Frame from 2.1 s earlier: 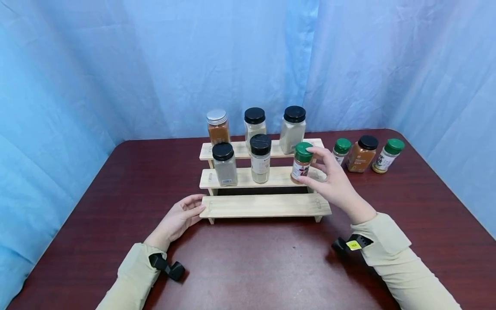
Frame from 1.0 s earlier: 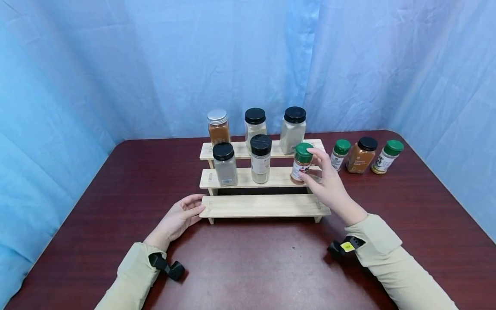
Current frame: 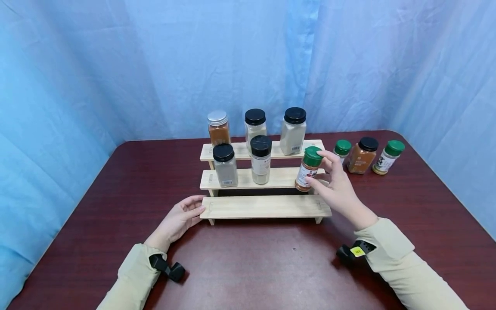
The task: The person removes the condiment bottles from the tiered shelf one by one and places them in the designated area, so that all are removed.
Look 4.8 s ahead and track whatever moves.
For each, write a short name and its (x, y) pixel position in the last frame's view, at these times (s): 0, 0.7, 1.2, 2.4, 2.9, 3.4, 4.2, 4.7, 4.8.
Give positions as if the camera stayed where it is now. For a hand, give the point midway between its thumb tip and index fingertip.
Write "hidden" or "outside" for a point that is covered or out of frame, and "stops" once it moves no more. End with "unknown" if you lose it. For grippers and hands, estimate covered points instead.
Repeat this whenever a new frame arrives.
green-capped spice bottle with red and white label: (308, 169) (320, 177) (328, 181) (345, 179) (345, 175) stops
right hand: (315, 165) (327, 173) (334, 176) (350, 173) (351, 170) (348, 169) (351, 167) stops

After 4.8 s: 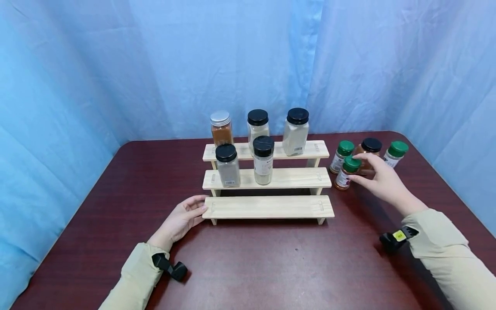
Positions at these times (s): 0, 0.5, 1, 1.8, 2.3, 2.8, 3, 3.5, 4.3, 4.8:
right hand: (354, 167) (354, 160) (340, 160) (293, 163) (276, 162) (271, 162) (270, 162) (270, 160) (269, 159) (273, 162)

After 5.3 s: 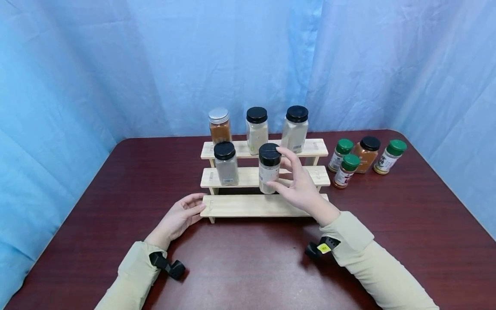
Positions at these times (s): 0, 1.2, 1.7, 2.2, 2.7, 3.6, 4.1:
round black-capped shaker with white label: (269, 169) (301, 187) (327, 190) (350, 188) (360, 188) (369, 181) (370, 176)
right hand: (276, 167) (308, 185) (336, 189) (359, 187) (369, 186) (379, 177) (378, 173)

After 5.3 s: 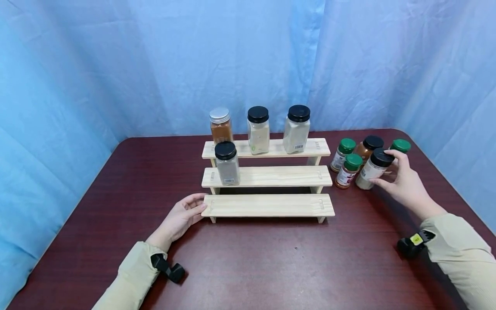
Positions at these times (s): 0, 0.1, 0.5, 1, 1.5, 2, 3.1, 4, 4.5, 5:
right hand: (382, 165) (382, 164) (382, 162) (391, 154) (369, 158) (336, 170) (283, 169) (257, 164) (242, 162) (234, 161)

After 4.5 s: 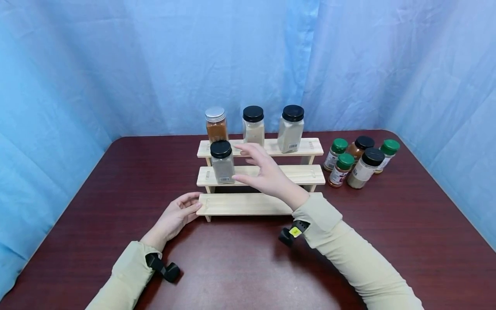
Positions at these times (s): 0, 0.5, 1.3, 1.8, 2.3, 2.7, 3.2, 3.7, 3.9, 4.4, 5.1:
square black-lidded jar of gray powder: (222, 163) (222, 163) (223, 163) (223, 163) (223, 162) (226, 166) (236, 171) (243, 183) (248, 187) (268, 198) (316, 196)
right hand: (238, 161) (230, 160) (228, 162) (229, 161) (229, 161) (232, 163) (243, 170) (250, 182) (256, 186) (277, 198) (321, 195)

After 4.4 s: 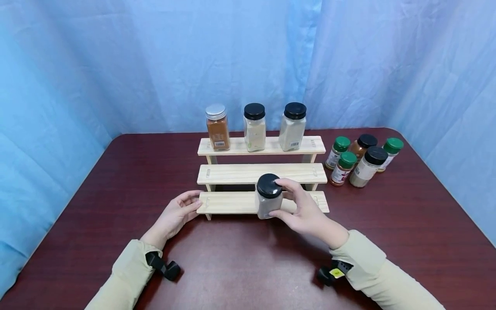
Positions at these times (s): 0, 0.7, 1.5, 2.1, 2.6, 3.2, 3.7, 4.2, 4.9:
square black-lidded jar of gray powder: (269, 196) (317, 195) (370, 190) (402, 182) (401, 175) (398, 172) (395, 169) stops
right hand: (278, 196) (322, 194) (378, 189) (409, 177) (410, 168) (408, 168) (404, 164) (404, 165) (424, 154)

